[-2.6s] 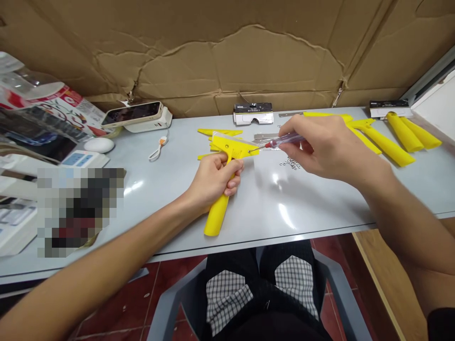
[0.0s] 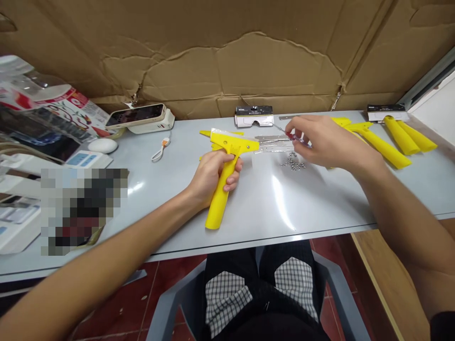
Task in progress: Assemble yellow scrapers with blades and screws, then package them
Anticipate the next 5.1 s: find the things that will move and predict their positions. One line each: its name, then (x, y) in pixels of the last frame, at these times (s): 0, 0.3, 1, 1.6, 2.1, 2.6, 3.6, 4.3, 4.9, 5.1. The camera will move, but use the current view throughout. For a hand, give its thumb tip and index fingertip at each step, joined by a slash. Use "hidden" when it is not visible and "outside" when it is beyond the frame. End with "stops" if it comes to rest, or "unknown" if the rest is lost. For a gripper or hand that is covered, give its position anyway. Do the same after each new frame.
yellow scraper with blade: (228, 169) (229, 172) (242, 172) (242, 174) (243, 176) (243, 175) (243, 176) (246, 181) stops
clear-handled screwdriver with red collar: (298, 138) (304, 143) (303, 149) (302, 154) stops
small metal nut: hidden hidden hidden hidden hidden hidden (275, 151) (264, 158) (264, 163) (264, 163)
left hand: (238, 158)/(233, 162) (240, 160)/(236, 168) (249, 159)/(245, 148) (250, 154)/(250, 158) (251, 156)/(251, 155) (251, 155)/(250, 155) (254, 158)/(255, 154) (261, 167)/(264, 161) stops
right hand: (294, 145)/(284, 139) (303, 146)/(299, 142) (301, 149)/(296, 140) (300, 151)/(297, 145) (298, 150)/(301, 149) unknown

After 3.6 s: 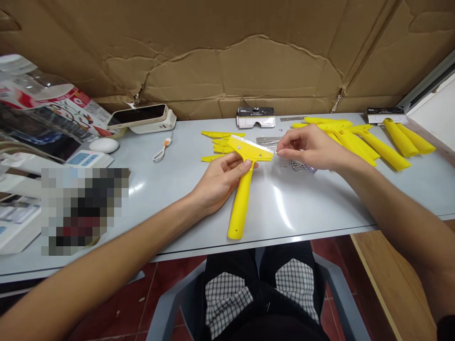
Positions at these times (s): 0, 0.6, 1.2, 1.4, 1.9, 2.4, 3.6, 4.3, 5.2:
yellow scraper with blade: (246, 177) (249, 182) (249, 183) (249, 183) (248, 181) (246, 179) (238, 173) (239, 170) (239, 168)
clear-handled screwdriver with red collar: (304, 163) (304, 163) (304, 163) (304, 163) (304, 163) (304, 163) (304, 163) (304, 163) (303, 125)
small metal nut: (277, 152) (266, 159) (266, 164) (266, 164) (265, 162) (264, 160) (259, 159) (259, 157) hidden
left hand: (256, 159)/(257, 155) (264, 168)/(266, 162) (266, 169)/(267, 164) (267, 169)/(267, 165) (264, 166)/(265, 163) (256, 161)/(246, 152) (253, 170)/(258, 153) (245, 171)/(258, 149) (249, 168)/(259, 155)
right hand: (278, 153)/(279, 157) (263, 162)/(267, 163) (267, 165)/(270, 167) (268, 166)/(271, 168) (269, 158)/(272, 151) (269, 159)/(275, 149) (264, 157)/(274, 151) (291, 143)/(293, 142) (303, 127)/(295, 125)

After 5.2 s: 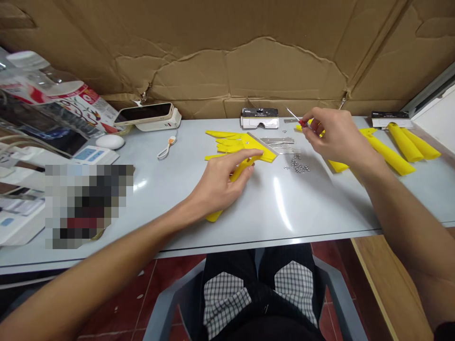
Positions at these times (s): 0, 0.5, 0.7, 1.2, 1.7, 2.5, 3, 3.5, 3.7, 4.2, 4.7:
yellow scraper with blade: (242, 168) (247, 175) (248, 176) (245, 173) (247, 175) (247, 176) (248, 175) (248, 175) (248, 175) (253, 184) (253, 185)
clear-handled screwdriver with red collar: (308, 127) (305, 127) (300, 129) (296, 131) (294, 138) (305, 148) hidden hidden hidden hidden hidden
small metal screw: hidden hidden hidden hidden hidden hidden hidden hidden (294, 149) (264, 158) (264, 158)
left hand: (252, 168)/(262, 155) (255, 161)/(255, 152) (257, 164)/(253, 155) (260, 162)/(247, 155) (258, 161)/(251, 158) (257, 161)/(249, 158) (257, 161)/(249, 158) (257, 162)/(249, 157) (257, 163)/(249, 158) (264, 169)/(255, 166) (265, 170)/(255, 168)
right hand: (307, 128)/(299, 127) (303, 128)/(295, 127) (300, 129)/(290, 129) (297, 133)/(285, 134) (292, 138)/(280, 140) (307, 151)/(304, 152) unknown

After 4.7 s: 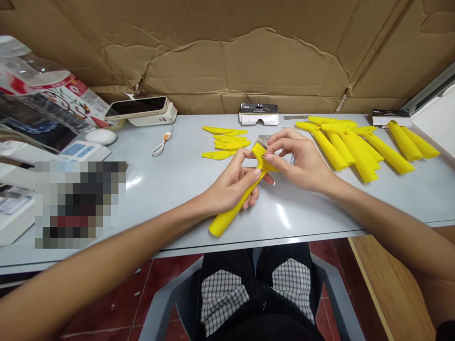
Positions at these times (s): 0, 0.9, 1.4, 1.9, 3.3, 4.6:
yellow scraper with blade: (252, 184) (242, 171) (244, 172) (242, 173) stops
clear-handled screwdriver with red collar: hidden (303, 156) (299, 153) (284, 151) (283, 150) (278, 147)
small metal screw: (264, 155) (251, 143) (251, 145) (248, 144) (252, 148) (248, 149)
left hand: (265, 167)/(254, 165) (255, 156)/(246, 151) (255, 155)/(249, 151) (254, 155)/(249, 144) (258, 160)/(248, 153) (255, 158)/(245, 152)
right hand: (263, 158)/(265, 160) (299, 149)/(303, 145) (299, 157)/(298, 156) (282, 155)/(276, 153) (280, 150)/(275, 151) (286, 148)/(286, 151)

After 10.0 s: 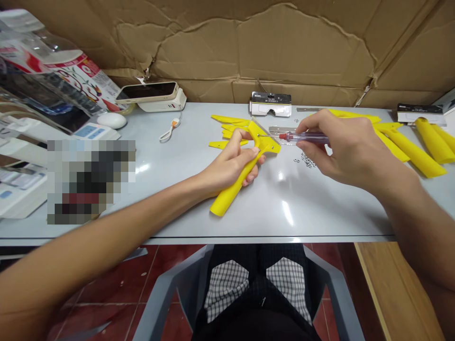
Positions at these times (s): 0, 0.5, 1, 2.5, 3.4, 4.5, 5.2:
clear-handled screwdriver with red collar: (294, 136) (293, 137) (294, 137) (294, 138) (294, 137) (292, 149) (298, 142)
right hand: (301, 145)/(293, 134) (303, 146)/(292, 134) (299, 142)/(296, 131) (299, 148)/(288, 134) (301, 145)/(295, 134) (292, 148)/(282, 150) (300, 146)/(286, 144)

